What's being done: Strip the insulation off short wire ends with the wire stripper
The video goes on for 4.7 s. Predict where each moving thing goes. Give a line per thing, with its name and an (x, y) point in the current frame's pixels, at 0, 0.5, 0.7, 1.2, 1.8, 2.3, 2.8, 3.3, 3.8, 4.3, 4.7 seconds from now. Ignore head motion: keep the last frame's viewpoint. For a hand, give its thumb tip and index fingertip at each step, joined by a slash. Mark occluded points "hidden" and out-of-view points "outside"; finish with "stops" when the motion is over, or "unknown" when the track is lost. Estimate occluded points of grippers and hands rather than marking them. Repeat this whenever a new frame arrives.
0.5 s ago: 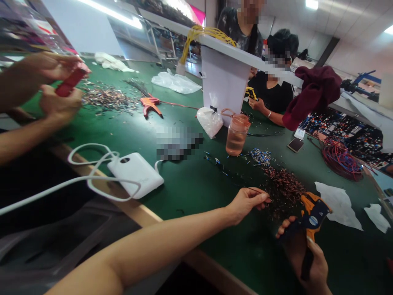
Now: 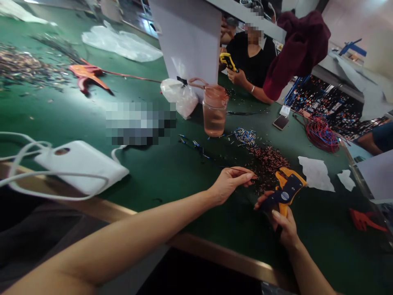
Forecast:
yellow and navy wire stripper: (286, 193) (280, 194) (277, 195) (275, 196) (275, 199) (280, 195) (280, 192) (276, 191) (276, 192) (277, 194) (276, 190)
thin black wire with blue tip: (226, 166) (222, 163) (222, 162) (223, 164) (224, 165) (222, 163) (224, 167) (222, 174) (216, 188) (215, 188) (207, 168)
left hand: (254, 176)/(252, 176) (251, 170)/(247, 172) (250, 168)/(245, 170) (253, 172)/(248, 174) (253, 174)/(249, 175) (252, 171)/(247, 173) (256, 177)/(252, 178) (259, 184)/(258, 183) (260, 192)/(262, 192) (259, 192)/(261, 192) (252, 171)/(251, 173)
right hand: (274, 212)/(267, 196) (274, 218)/(262, 200) (274, 220)/(259, 203) (272, 221)/(256, 207) (268, 217)/(259, 214) (273, 209)/(263, 205) (268, 205)/(262, 197) (262, 206)/(258, 207) (264, 202)/(260, 210) (267, 202)/(262, 209) (277, 208)/(261, 201)

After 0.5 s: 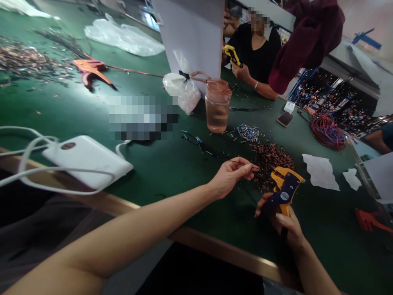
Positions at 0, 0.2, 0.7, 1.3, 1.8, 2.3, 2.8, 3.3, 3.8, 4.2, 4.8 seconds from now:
thin black wire with blue tip: (226, 160) (226, 159) (227, 161) (227, 162) (226, 160) (227, 164) (225, 171) (219, 185) (219, 185) (211, 165) (213, 163)
left hand: (255, 168)/(251, 169) (254, 166)/(249, 168) (257, 170)/(252, 171) (257, 171)/(253, 173) (256, 169)/(251, 171) (260, 175)/(256, 175) (263, 182)/(262, 181) (263, 190)/(266, 190) (263, 190)/(265, 191) (256, 169)/(254, 171) (258, 173)/(255, 176)
right hand: (278, 217)/(266, 198) (279, 219)/(263, 201) (276, 220)/(260, 205) (271, 216)/(263, 212) (277, 208)/(267, 204) (272, 204)/(266, 195) (266, 204)/(261, 205) (268, 200)/(263, 208) (271, 201)/(266, 207) (281, 207)/(265, 199) (275, 213)/(259, 208)

